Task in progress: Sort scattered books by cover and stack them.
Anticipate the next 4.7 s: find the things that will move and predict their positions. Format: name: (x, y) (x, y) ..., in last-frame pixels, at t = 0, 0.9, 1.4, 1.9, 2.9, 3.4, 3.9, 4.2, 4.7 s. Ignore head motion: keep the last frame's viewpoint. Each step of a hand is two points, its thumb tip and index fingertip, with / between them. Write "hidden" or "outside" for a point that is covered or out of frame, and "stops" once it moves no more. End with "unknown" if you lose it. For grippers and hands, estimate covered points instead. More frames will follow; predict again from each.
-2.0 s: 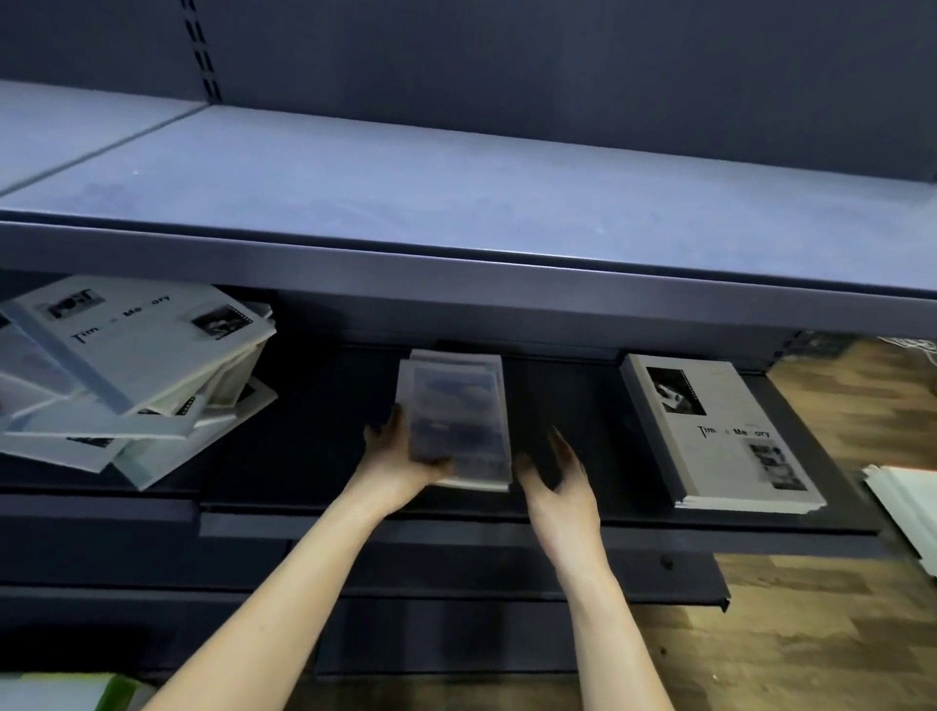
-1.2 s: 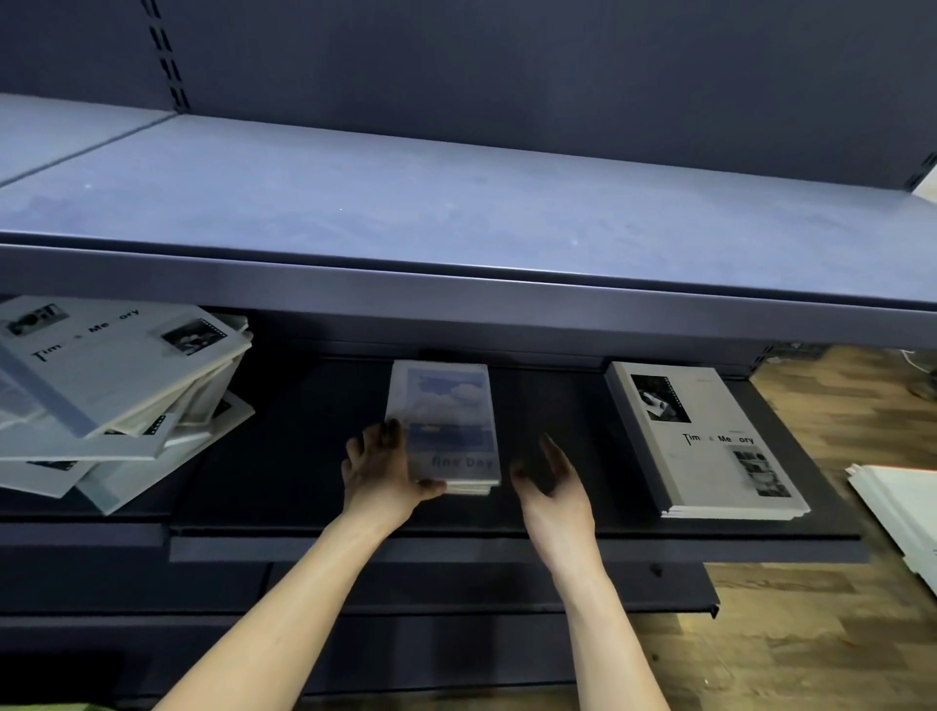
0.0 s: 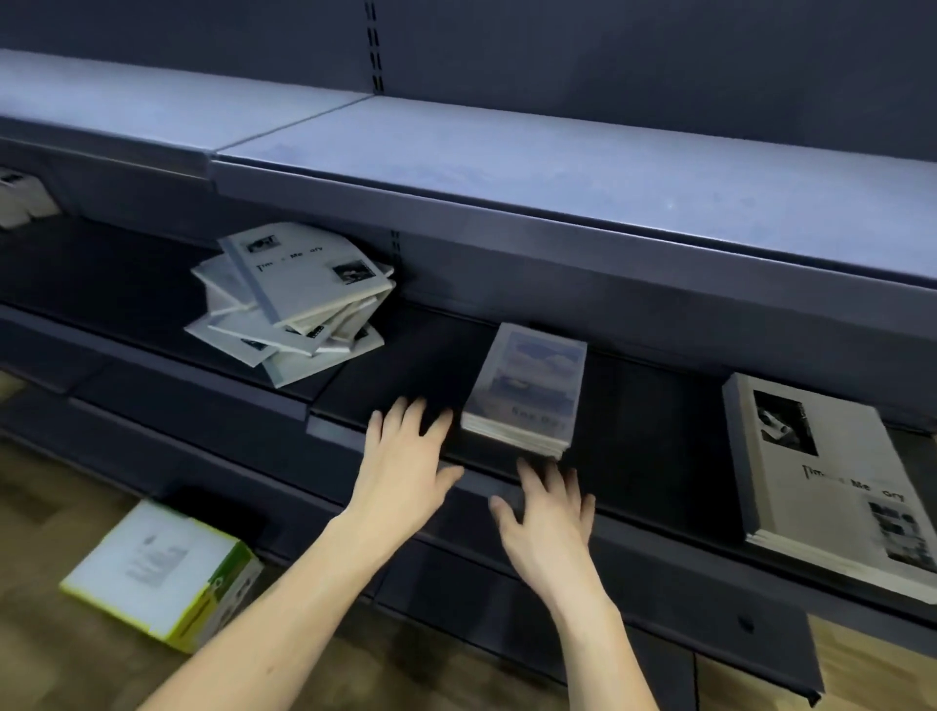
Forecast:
white Time Memory notebook with two small photos: (305, 270) (305, 270) (305, 270) (305, 270) (247, 285) (253, 308) (306, 326) (333, 363) (416, 453)
left hand: (461, 460)/(448, 401) (178, 428)/(164, 375) (157, 400)/(154, 359) (185, 332)/(187, 300) (149, 289)/(169, 259) (147, 288)/(178, 264) (175, 292)/(195, 263) (215, 315)/(237, 282) (284, 385)/(315, 348)
right hand: (496, 488)/(521, 448) (223, 462)/(252, 425) (207, 393)/(235, 358) (281, 341)/(294, 297) (228, 337)/(249, 303) (217, 329)/(233, 326) (254, 353)/(278, 333) (284, 401)/(300, 374) (365, 534)/(393, 501)

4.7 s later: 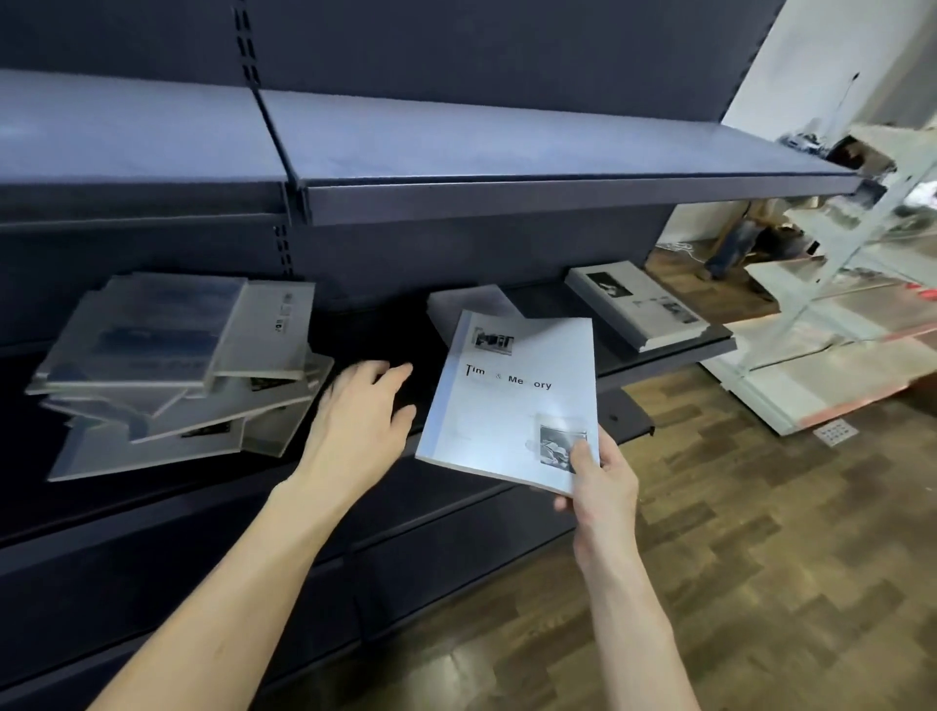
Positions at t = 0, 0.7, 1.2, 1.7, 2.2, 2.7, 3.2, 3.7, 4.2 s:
white Time Memory notebook with two small photos: (514, 399) (653, 428) (667, 376) (648, 344) (647, 333) (644, 315) (622, 314) (617, 312) (611, 297)
left hand: (405, 404)/(404, 360) (588, 400)/(582, 365) (620, 347)/(613, 322) (632, 321)/(618, 299) (646, 321)/(629, 302) (641, 314)/(621, 299) (638, 306)/(619, 292) (642, 305)/(623, 291) (638, 321)/(616, 301)
right hand: (576, 446)/(572, 415) (726, 481)/(723, 453) (733, 402)/(726, 383) (712, 362)/(702, 352) (718, 326)/(711, 322) (707, 312)/(707, 297) (681, 316)/(690, 303) (679, 315)/(684, 305) (665, 308)/(657, 287)

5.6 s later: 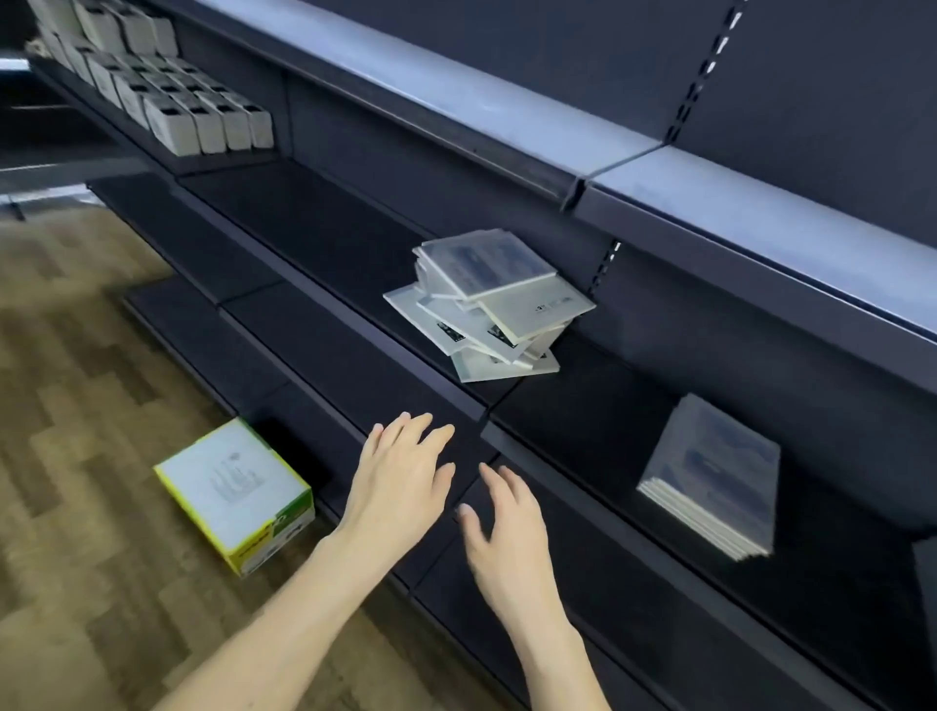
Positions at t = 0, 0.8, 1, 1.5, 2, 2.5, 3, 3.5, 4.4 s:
blue Fine Day notebook: (488, 262) (488, 262) (488, 262) (486, 263) (462, 282) (491, 324) (563, 368) (675, 448) (727, 470)
left hand: (451, 456)/(452, 412) (442, 300)/(439, 277) (454, 273)/(444, 246) (455, 262)/(455, 242) (431, 319)/(434, 275) (429, 291)/(441, 262) (472, 323)/(488, 293) (575, 406)/(589, 367) (647, 465)/(648, 423)
right hand: (466, 500)/(483, 458) (468, 331)/(487, 302) (483, 326)/(499, 296) (468, 313)/(493, 295) (469, 305)/(490, 307) (506, 346)/(504, 350) (580, 398)/(580, 394) (718, 503)/(734, 485) (716, 522)/(784, 507)

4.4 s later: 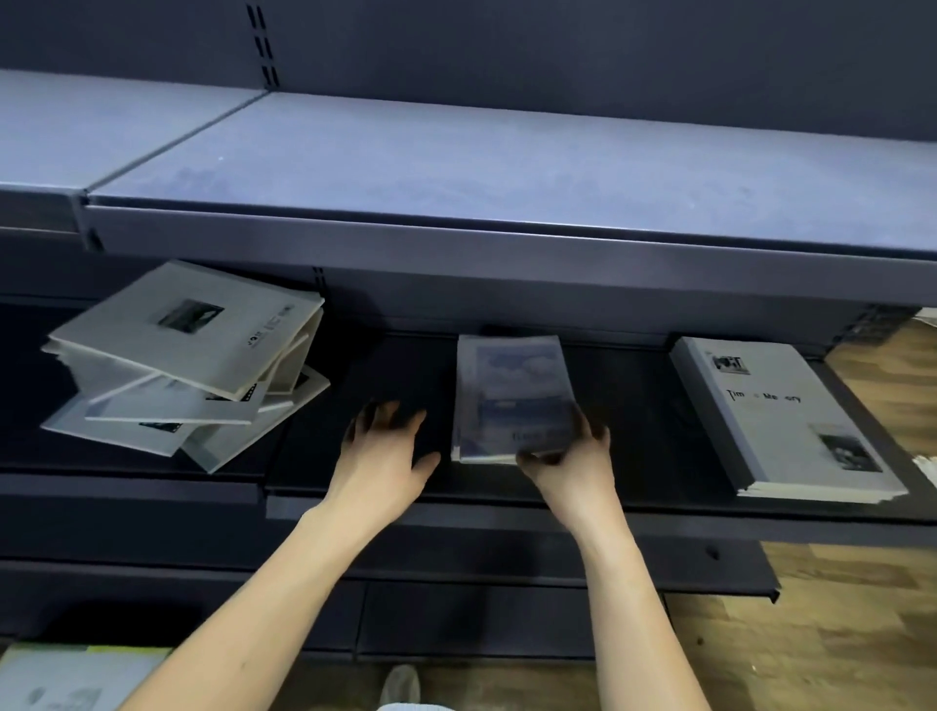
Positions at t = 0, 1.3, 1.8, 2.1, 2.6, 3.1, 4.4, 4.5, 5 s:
Time Memory notebook with seascape photo: (190, 324) (190, 324) (190, 324) (190, 324) (172, 313) (143, 316) (204, 390) (209, 392) (299, 416)
left hand: (438, 447)/(423, 400) (349, 454)/(326, 410) (178, 438)/(164, 395) (104, 431)/(99, 388) (82, 420)/(83, 377) (132, 412)/(83, 351) (23, 412)/(34, 376) (35, 412)/(47, 383) (129, 409)/(141, 377)
right hand: (521, 459)/(567, 405) (388, 447)/(423, 397) (221, 432)/(251, 371) (205, 404)/(230, 343) (180, 364)/(185, 347) (89, 346)/(104, 334) (197, 410)/(233, 399) (213, 421)/(245, 401) (312, 454)/(340, 429)

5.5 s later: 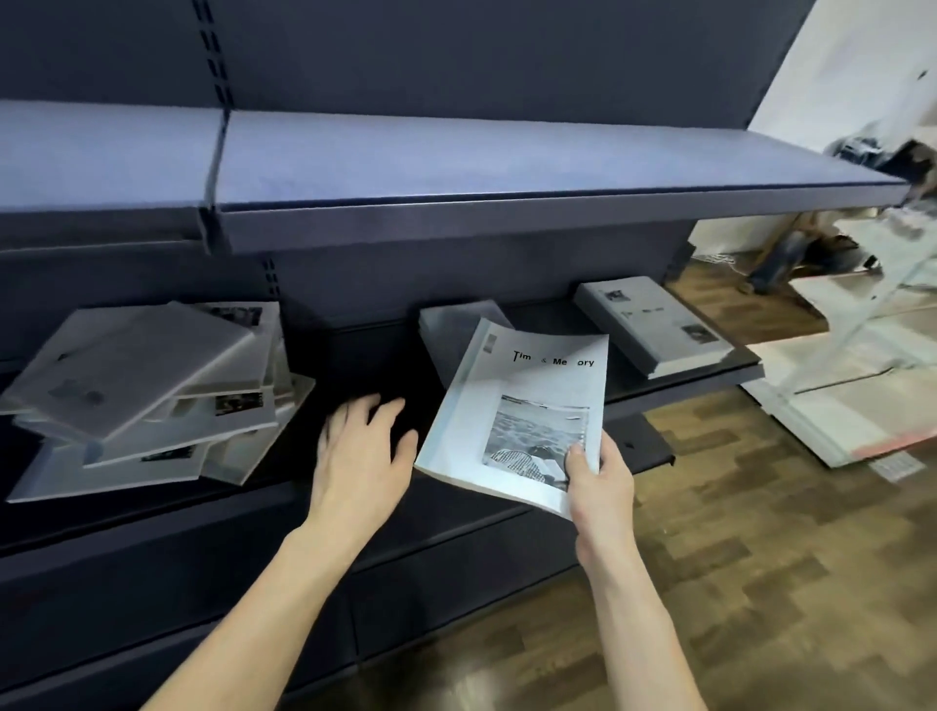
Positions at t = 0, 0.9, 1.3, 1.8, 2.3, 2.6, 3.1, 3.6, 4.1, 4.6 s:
Time Memory notebook with seascape photo: (520, 416) (677, 434) (682, 396) (659, 357) (629, 338) (630, 335) (624, 335) (623, 333) (622, 321) (622, 321)
left hand: (405, 432)/(395, 398) (626, 417)/(611, 385) (653, 369)/(638, 346) (646, 353)/(625, 333) (659, 337)/(635, 320) (660, 331)/(638, 316) (659, 331)/(637, 317) (667, 336)/(643, 322) (675, 352)/(644, 331) (604, 403)/(566, 383)
right hand: (577, 445)/(574, 424) (762, 459)/(754, 438) (761, 404)/(752, 389) (728, 343)/(738, 335) (700, 335)/(692, 330) (700, 331)/(695, 321) (700, 330)/(696, 322) (704, 330)/(702, 322) (692, 336)/(679, 317) (629, 397)/(603, 368)

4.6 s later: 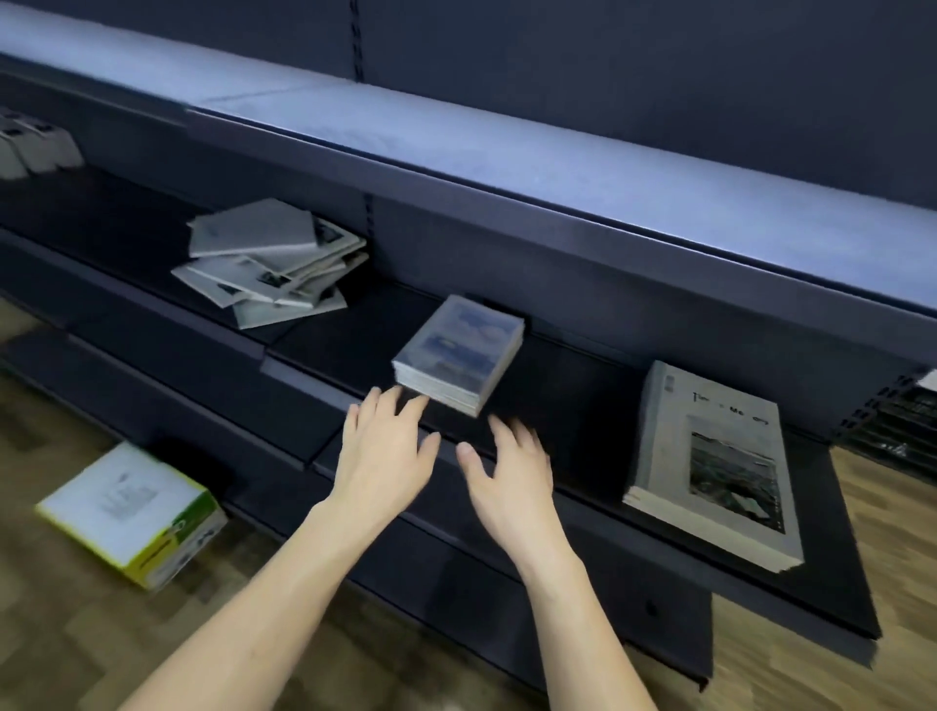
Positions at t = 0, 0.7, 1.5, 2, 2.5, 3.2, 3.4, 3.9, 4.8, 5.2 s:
small notebook with blue-yellow painting: (253, 229) (253, 229) (253, 229) (256, 235) (176, 203) (212, 239) (235, 259) (221, 259) (247, 252) (252, 264)
left hand: (435, 427)/(422, 387) (197, 375)/(190, 337) (159, 280)/(156, 257) (164, 248)/(163, 214) (140, 195)/(112, 141) (177, 217)/(169, 183) (204, 247)/(209, 217) (195, 316)/(235, 258) (185, 242)/(199, 241) (201, 226)/(227, 216)
right hand: (465, 442)/(491, 409) (208, 386)/(243, 352) (211, 276)/(225, 240) (229, 268)/(235, 240) (175, 206)/(162, 200) (221, 236)/(235, 211) (226, 265)/(243, 245) (232, 268)/(258, 258) (241, 255)/(288, 245) (243, 269)/(273, 284)

